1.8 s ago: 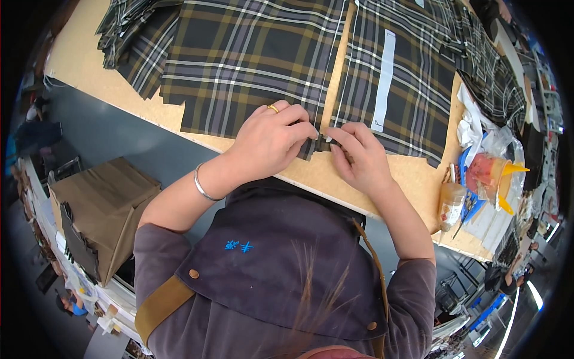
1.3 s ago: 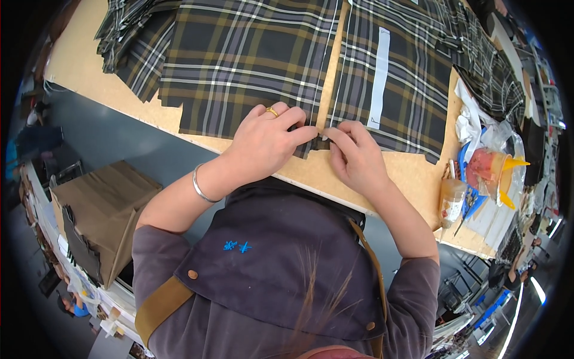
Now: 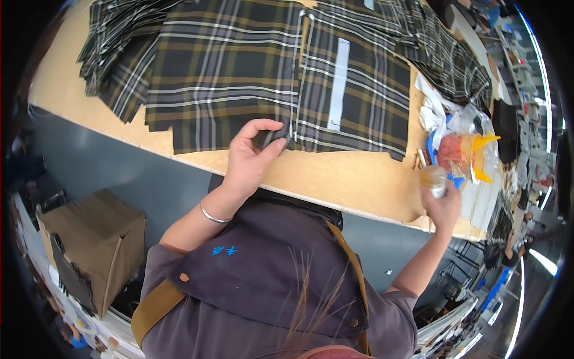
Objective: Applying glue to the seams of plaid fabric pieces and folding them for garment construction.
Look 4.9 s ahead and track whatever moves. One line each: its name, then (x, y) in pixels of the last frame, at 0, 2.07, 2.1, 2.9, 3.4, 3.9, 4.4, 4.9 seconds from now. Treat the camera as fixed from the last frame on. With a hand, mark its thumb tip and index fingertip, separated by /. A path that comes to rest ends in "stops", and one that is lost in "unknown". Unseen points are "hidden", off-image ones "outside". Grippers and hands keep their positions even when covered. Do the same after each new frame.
plaid fabric panel with slit and pale blue strip: (274, 79) (257, 88) (258, 87) (261, 87) (260, 85) (261, 86) (260, 89) (272, 100)
glue bottle with long nozzle: (433, 180) (412, 140) (412, 140) (384, 148) (388, 142) (387, 128) (376, 122) (327, 27)
left hand: (282, 141)/(282, 125) (284, 150)/(280, 134) (283, 150)/(280, 134) (281, 153)/(277, 138) (281, 150)/(277, 138) (281, 151)/(277, 141) (281, 151)/(278, 142) (303, 188)/(303, 182)
right hand: (425, 189)/(443, 181) (435, 158)/(397, 117) (437, 154)/(399, 117) (381, 168)/(373, 129) (392, 156)/(379, 126) (399, 133)/(380, 115) (384, 128)/(367, 111) (343, 14)/(309, 19)

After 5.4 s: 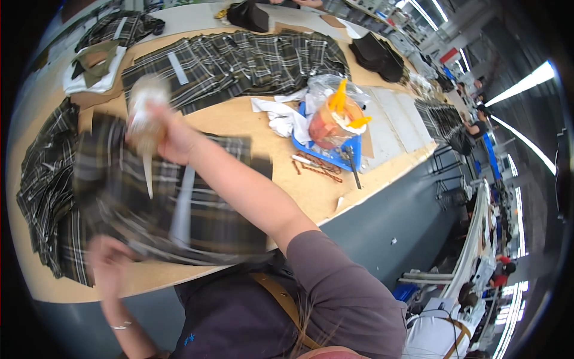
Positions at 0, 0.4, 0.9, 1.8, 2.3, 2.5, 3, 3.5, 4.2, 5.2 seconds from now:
plaid fabric panel with slit and pale blue strip: (166, 197) (160, 166) (156, 193) (157, 204) stops
glue bottle with long nozzle: (147, 115) (285, 165) (244, 164) (259, 173) (233, 196) (230, 201) (234, 200) (233, 192) (232, 194) (251, 178)
left hand: (124, 257)/(123, 250) (175, 233)/(167, 211) (139, 246)/(140, 246) (172, 241)/(171, 227) (188, 246)/(179, 235) (189, 245)/(180, 235) (188, 247)/(179, 236) (188, 248)/(180, 237) (189, 249)/(176, 238) (188, 249)/(175, 238)
right hand: (151, 100)/(133, 113) (308, 159)/(275, 150) (261, 150)/(233, 157) (278, 160)/(248, 161) (246, 209)/(228, 177) (237, 217)/(227, 180) (237, 217)/(231, 180) (252, 190)/(234, 170) (247, 195)/(231, 185) (279, 155)/(236, 170)

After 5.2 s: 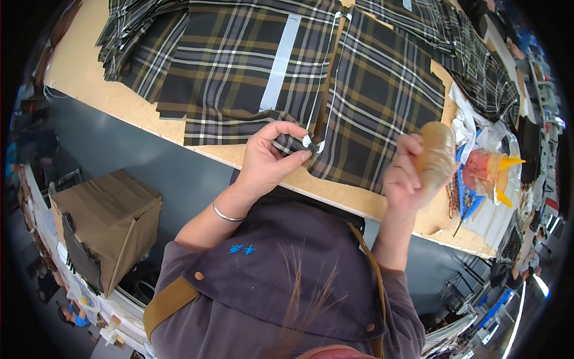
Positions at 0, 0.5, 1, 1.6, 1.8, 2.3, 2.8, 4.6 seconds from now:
plaid fabric panel with slit and pale blue strip: (312, 83) (317, 78) (321, 76) hidden outside outside outside hidden
glue bottle with long nozzle: (434, 160) (451, 198) stops
plaid fabric panel with slit and pale blue strip: (147, 65) (147, 65) (147, 65) (147, 65) (147, 65) (147, 65) (167, 58) (485, 114)
left hand: (306, 153)/(303, 131) (309, 150)/(309, 130) (342, 178)/(353, 154) (310, 171)/(327, 168) (310, 178)/(327, 173) (224, 55)/(215, 33) (194, 45)/(192, 49) (85, 40)/(99, 9)
right hand: (460, 165)/(422, 135) (425, 202)/(459, 176) (337, 159)/(340, 145) unknown

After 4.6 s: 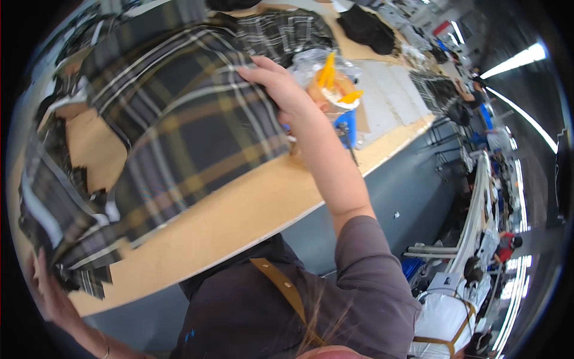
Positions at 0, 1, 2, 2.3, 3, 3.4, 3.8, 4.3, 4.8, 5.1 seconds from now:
plaid fabric panel with slit and pale blue strip: (166, 144) (158, 213) (159, 215) stops
left hand: (42, 275)/(35, 254) (195, 238)/(192, 229) (200, 241)/(200, 236) (200, 243)/(200, 236) (200, 244)/(201, 238) (200, 255)/(203, 242) (196, 254)/(202, 242) (196, 257)/(203, 243) (196, 256)/(201, 241) (220, 261)/(215, 244)
right hand: (241, 67)/(242, 61) (210, 232)/(205, 224) (215, 231)/(211, 228) (215, 230)/(211, 228) (215, 231)/(210, 230) (226, 231)/(216, 233) (224, 231)/(214, 232) (222, 232)/(213, 232) (225, 233)/(216, 231) (215, 222)/(208, 218)

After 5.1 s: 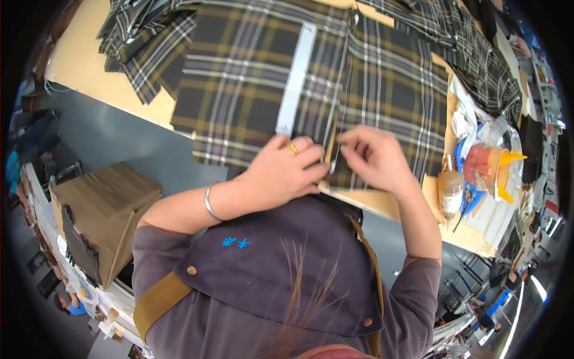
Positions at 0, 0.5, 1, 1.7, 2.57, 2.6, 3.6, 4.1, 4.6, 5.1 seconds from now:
plaid fabric panel with slit and pale blue strip: (318, 97) (310, 89) (316, 72) (317, 81) (317, 81) (317, 81) (313, 84) stops
left hand: (308, 186)/(324, 169) (235, 111)/(250, 102) (278, 130)/(285, 120) (318, 137)/(319, 128) (313, 134)/(314, 129) (313, 134)/(313, 129) (305, 139)/(313, 137) (303, 142)/(315, 139) (289, 152)/(307, 145) (291, 149)/(306, 143)
right hand: (347, 154)/(347, 144) (343, 3)/(357, 1) (453, 132)/(474, 130) (339, 143)/(342, 129) (330, 138)/(331, 136) (331, 138)/(331, 135) (330, 149)/(327, 144) (332, 149)/(328, 144) (334, 157)/(329, 153) (336, 157)/(329, 146)

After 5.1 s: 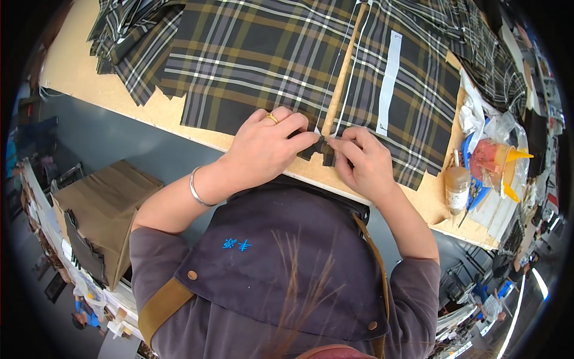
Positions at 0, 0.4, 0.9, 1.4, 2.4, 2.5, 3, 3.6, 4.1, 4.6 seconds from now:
glue bottle with long nozzle: (457, 188) (457, 188) (457, 188) (453, 181) (431, 142) (432, 147) (439, 160) (417, 166) (423, 179) (427, 175)
plaid fabric panel with slit and pale blue strip: (316, 76) (316, 76) (319, 75) (325, 78) (327, 63) (329, 65) (327, 69) (322, 70) stops
left hand: (294, 144)/(309, 138) (290, 143)/(314, 136) (293, 144)/(317, 128) (212, 100)/(202, 89) (317, 130)/(318, 112) (313, 124)/(312, 109) (328, 137)/(324, 113) (322, 139)/(321, 115) (326, 139)/(324, 114) (324, 143)/(323, 117)
right hand: (340, 151)/(333, 140) (343, 152)/(332, 139) (346, 151)/(341, 143) (448, 188)/(463, 179) (449, 152)/(428, 123) (447, 157)/(429, 126) (451, 173)/(431, 137) (404, 188)/(417, 132) (392, 195)/(432, 143) (413, 200)/(437, 139)

